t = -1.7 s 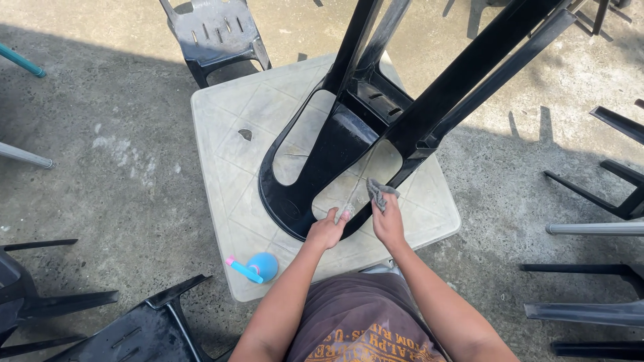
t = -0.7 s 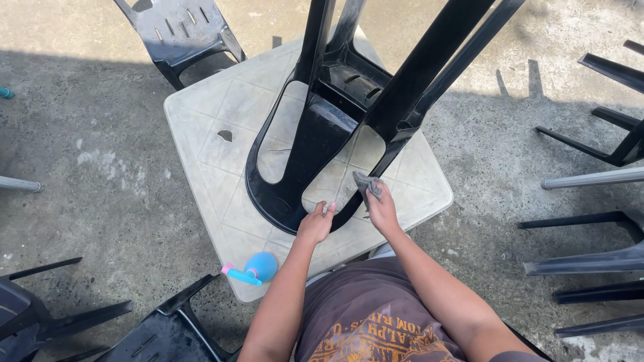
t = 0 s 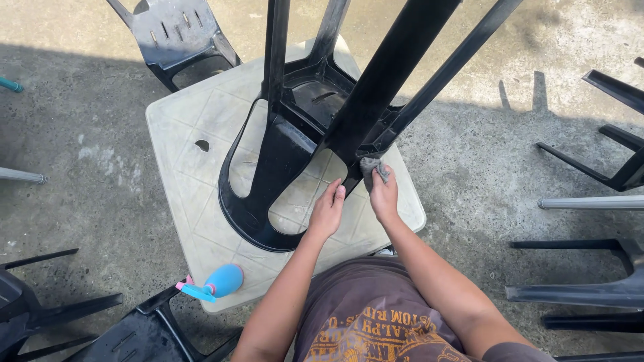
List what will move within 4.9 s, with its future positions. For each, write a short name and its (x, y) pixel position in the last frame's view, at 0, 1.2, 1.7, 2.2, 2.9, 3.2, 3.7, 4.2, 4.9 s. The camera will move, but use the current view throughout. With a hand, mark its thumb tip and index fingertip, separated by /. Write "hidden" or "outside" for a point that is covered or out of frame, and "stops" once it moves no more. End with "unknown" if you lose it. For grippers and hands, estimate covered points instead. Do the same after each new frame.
black plastic chair: (307, 121) (308, 118) (313, 117) (297, 123) (305, 139) (296, 137) (315, 132) (319, 130) (328, 135)
gray cleaning cloth: (373, 170) (340, 204) (327, 215) (309, 226) (369, 208) (333, 255) (338, 241) (307, 256) (288, 232)
left hand: (342, 187)/(338, 179) (320, 195)/(327, 196) (317, 212)/(321, 213) (269, 203)/(244, 185) (307, 231)/(278, 225) (300, 231)/(272, 225) (291, 226)/(292, 226) (282, 225)/(284, 219) (273, 218)/(280, 218)
right hand: (376, 170)/(372, 170) (343, 215)/(335, 204) (334, 228)/(325, 212) (317, 225)/(318, 217) (374, 207)/(377, 204) (327, 268)/(331, 257) (340, 243)/(344, 238) (305, 278)/(299, 259) (287, 246)/(290, 229)

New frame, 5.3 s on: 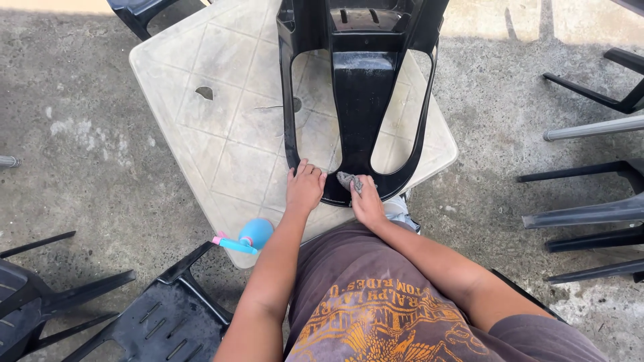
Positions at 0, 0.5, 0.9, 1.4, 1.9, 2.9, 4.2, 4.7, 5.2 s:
black plastic chair: (364, 50) (351, 61) (316, 58) (328, 53) (307, 67) (324, 68) (335, 66) stops
gray cleaning cloth: (349, 182) (369, 180) (405, 150) (419, 150) (392, 176) (389, 191) (337, 159) (303, 167) (302, 164)
left hand: (325, 174)/(319, 174) (347, 194)/(339, 188) (383, 182)/(380, 164) (382, 176)/(383, 159) (290, 165)/(289, 162) (324, 169)/(330, 169) (297, 177)/(307, 169) (293, 183)/(299, 173) (289, 178)/(306, 160)
right hand: (352, 182)/(354, 180) (371, 179)/(375, 176) (404, 154)/(409, 150) (422, 155)/(426, 148) (394, 172)/(394, 171) (396, 179)/(390, 183) (347, 151)/(337, 151) (306, 163)/(301, 168) (307, 156)/(298, 161)

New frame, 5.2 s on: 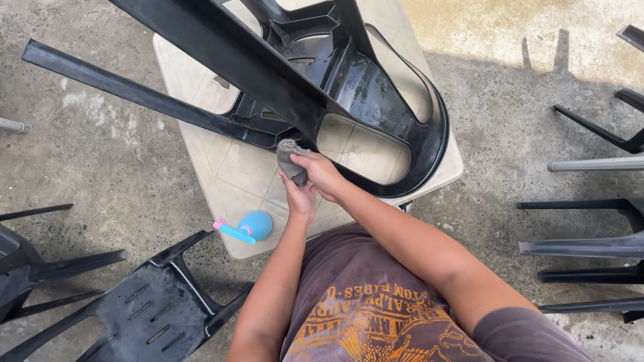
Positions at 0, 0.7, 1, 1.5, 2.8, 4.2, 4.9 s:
black plastic chair: (334, 72) (335, 76) (332, 79) (332, 78) (355, 69) (460, 1) (476, 47)
gray cleaning cloth: (292, 160) (387, 193) (353, 185) (386, 198) (399, 176) (511, 138) (519, 141)
left hand: (279, 173)/(299, 158) (338, 180)/(337, 182) (325, 176)/(331, 176) (351, 185)/(341, 178) (360, 153)/(355, 151) (490, 98)/(486, 87) (533, 142)/(514, 121)
right hand: (298, 152)/(289, 157) (398, 188)/(391, 192) (361, 174)/(354, 176) (397, 192)/(400, 195) (397, 177)/(401, 175) (498, 144)/(500, 145) (509, 131)/(491, 134)

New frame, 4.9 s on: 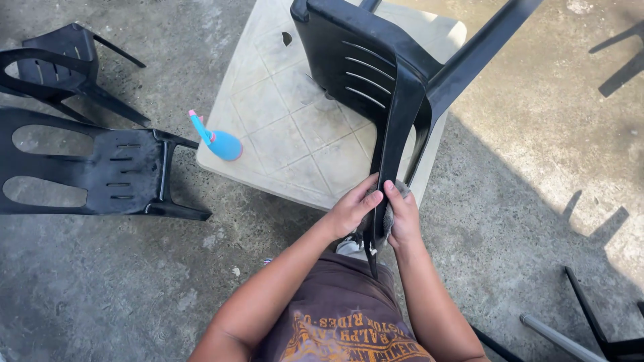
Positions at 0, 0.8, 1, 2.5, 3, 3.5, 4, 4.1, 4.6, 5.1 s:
black plastic chair: (387, 96) (446, 116) (493, 120) outside outside outside outside outside outside outside
gray cleaning cloth: (396, 199) (471, 218) (545, 217) outside outside outside outside outside outside outside
left hand: (380, 188)/(393, 175) (465, 260)/(462, 221) (520, 266)/(504, 251) outside outside outside outside outside outside outside
right hand: (390, 183)/(382, 180) (510, 199)/(477, 198) (584, 194)/(557, 205) outside outside outside outside outside outside outside

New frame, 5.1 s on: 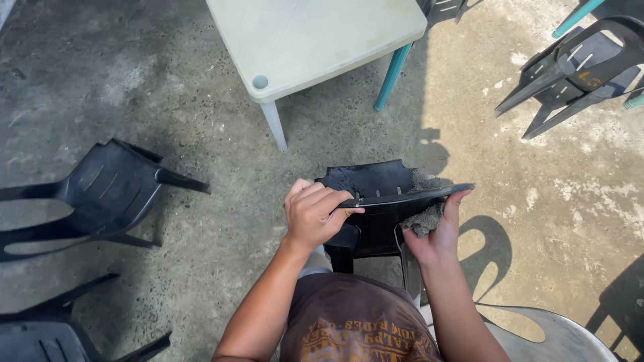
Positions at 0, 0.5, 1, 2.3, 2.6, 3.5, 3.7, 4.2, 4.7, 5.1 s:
black plastic chair: (370, 206) (328, 117) (328, 132) (334, 109) (326, 111) (361, 93) (357, 93) (341, 117) stops
gray cleaning cloth: (426, 206) (385, 135) hidden (375, 142) (356, 133) (350, 110) (339, 123) (243, 164) (161, 176) (112, 199)
left hand: (354, 209)/(348, 204) (329, 136)/(326, 128) (331, 172)/(335, 163) (335, 152)/(327, 130) (338, 145)/(337, 134) (334, 117)/(322, 93) (328, 129)/(316, 107) (233, 175)/(233, 174) (151, 180)/(145, 182) (99, 215)/(100, 213)
right hand: (467, 195)/(423, 183) (409, 122)/(385, 126) (368, 163)/(368, 165) (376, 118)/(378, 121) (349, 121)/(354, 128) (344, 102)/(345, 108) (335, 115)/(333, 119) (245, 146)/(234, 152) (162, 158)/(160, 174) (112, 187)/(107, 189)

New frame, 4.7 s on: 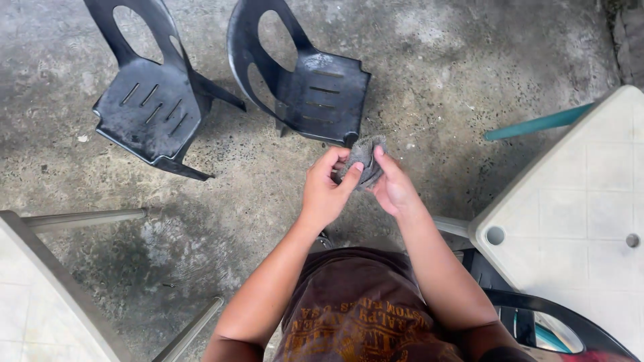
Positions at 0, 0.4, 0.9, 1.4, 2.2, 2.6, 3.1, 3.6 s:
gray cleaning cloth: (362, 161) (314, 111) (278, 77) (309, 39) (280, 28) (199, 73) (85, 77) (45, 150)
black plastic chair: (302, 93) (302, 93) (302, 93) (330, 41) (284, 22) (231, 43) (165, 103) (58, 130)
left hand: (358, 162)/(352, 154) (296, 108)/(298, 107) (261, 77)/(245, 72) (312, 87)/(315, 90) (287, 36)/(280, 50) (248, 47)/(246, 65) (256, 151)/(246, 169) (167, 170)/(162, 169)
right hand: (379, 150)/(360, 150) (326, 106)/(320, 98) (278, 74)/(277, 79) (315, 28)/(312, 37) (289, 26)/(281, 33) (220, 75)/(214, 78) (109, 82)/(98, 85) (50, 148)/(44, 160)

